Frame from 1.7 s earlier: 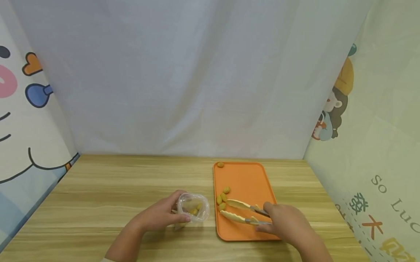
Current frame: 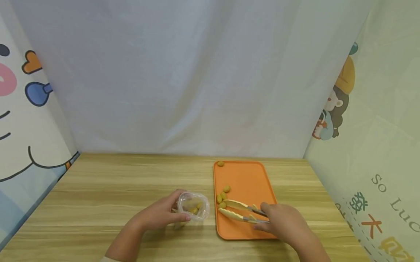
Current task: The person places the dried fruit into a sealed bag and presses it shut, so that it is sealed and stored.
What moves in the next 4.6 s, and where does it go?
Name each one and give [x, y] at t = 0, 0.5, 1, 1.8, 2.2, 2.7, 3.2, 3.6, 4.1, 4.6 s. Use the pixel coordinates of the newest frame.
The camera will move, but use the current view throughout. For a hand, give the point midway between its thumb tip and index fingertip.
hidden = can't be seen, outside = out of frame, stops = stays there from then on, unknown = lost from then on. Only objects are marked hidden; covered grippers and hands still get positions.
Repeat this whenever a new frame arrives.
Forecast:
yellow-tipped metal tongs: [249, 213] [250, 210] [249, 203] [244, 201] [238, 204] [233, 209] [231, 211] [232, 212] [235, 207] [239, 204]
yellow dried fruit: [222, 205] [222, 200] [219, 191] [211, 190] [204, 194] [198, 200] [197, 204] hidden hidden hidden
right hand: [255, 220] [257, 217] [256, 210] [250, 205] [244, 208] [239, 212] [238, 215] [238, 215] [239, 208] [243, 206]

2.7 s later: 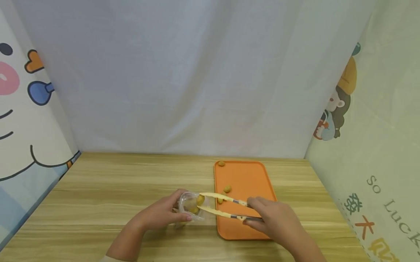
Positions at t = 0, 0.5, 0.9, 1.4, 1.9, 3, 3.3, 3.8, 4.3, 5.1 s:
yellow-tipped metal tongs: [235, 209] [233, 211] [234, 212] [237, 207] [241, 205] [256, 202] [256, 205] [255, 208] [255, 208] [250, 206]
right hand: [241, 212] [239, 215] [240, 215] [241, 209] [244, 206] [254, 208] [256, 210] stops

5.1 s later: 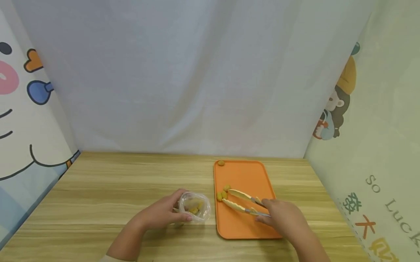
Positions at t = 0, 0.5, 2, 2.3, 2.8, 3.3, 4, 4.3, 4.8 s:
yellow-tipped metal tongs: [250, 205] [248, 204] [247, 199] [246, 200] [239, 203] [232, 209] [231, 213] [233, 207] [243, 196]
yellow dried fruit: [224, 194] [224, 193] [217, 185] [213, 186] [206, 190] [197, 200] hidden hidden hidden
right hand: [254, 211] [251, 209] [251, 202] [249, 203] [246, 206] [240, 212] [238, 215] [237, 209] [244, 200]

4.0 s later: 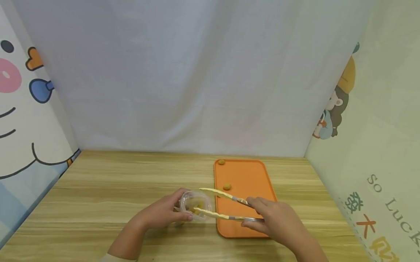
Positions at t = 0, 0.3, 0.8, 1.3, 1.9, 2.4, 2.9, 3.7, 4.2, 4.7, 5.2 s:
yellow-tipped metal tongs: [234, 209] [235, 204] [244, 193] [256, 188] [254, 194] [251, 197] [248, 199] [245, 200] [246, 193] [248, 191] [239, 195]
yellow dried fruit: [227, 187] [227, 187] [227, 187] [227, 187] [227, 187] [227, 187] [227, 187] [226, 187] [226, 179] [222, 175] [209, 181]
right hand: [240, 211] [239, 206] [246, 197] [252, 195] [254, 198] [253, 203] [251, 207] [249, 209] [250, 202] [250, 196] [247, 197]

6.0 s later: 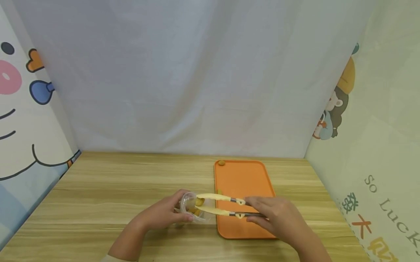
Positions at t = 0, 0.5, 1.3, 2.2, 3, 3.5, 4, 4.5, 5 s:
yellow-tipped metal tongs: [234, 207] [235, 205] [251, 189] [254, 195] [249, 200] [244, 202] [245, 203] [246, 202] [248, 197]
yellow dried fruit: [220, 193] [220, 193] [220, 193] [220, 193] [220, 193] [220, 193] [219, 193] [221, 191] [222, 184]
right hand: [240, 206] [241, 205] [251, 192] [255, 196] [251, 201] [248, 205] [248, 204] [249, 204] [252, 198]

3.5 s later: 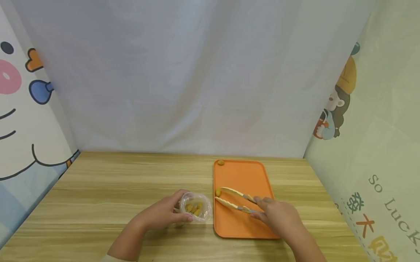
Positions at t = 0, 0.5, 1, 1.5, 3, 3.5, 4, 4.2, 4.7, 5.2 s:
yellow-tipped metal tongs: [243, 202] [244, 203] [245, 202] [247, 196] [236, 209] [235, 210] [237, 208] [239, 205] [246, 197] [254, 186]
yellow dried fruit: [218, 192] [218, 192] [219, 191] [220, 183] [199, 201] [200, 202] hidden hidden hidden hidden
right hand: [247, 205] [247, 204] [248, 203] [251, 198] [245, 209] [244, 208] [245, 206] [246, 203] [249, 197] [255, 186]

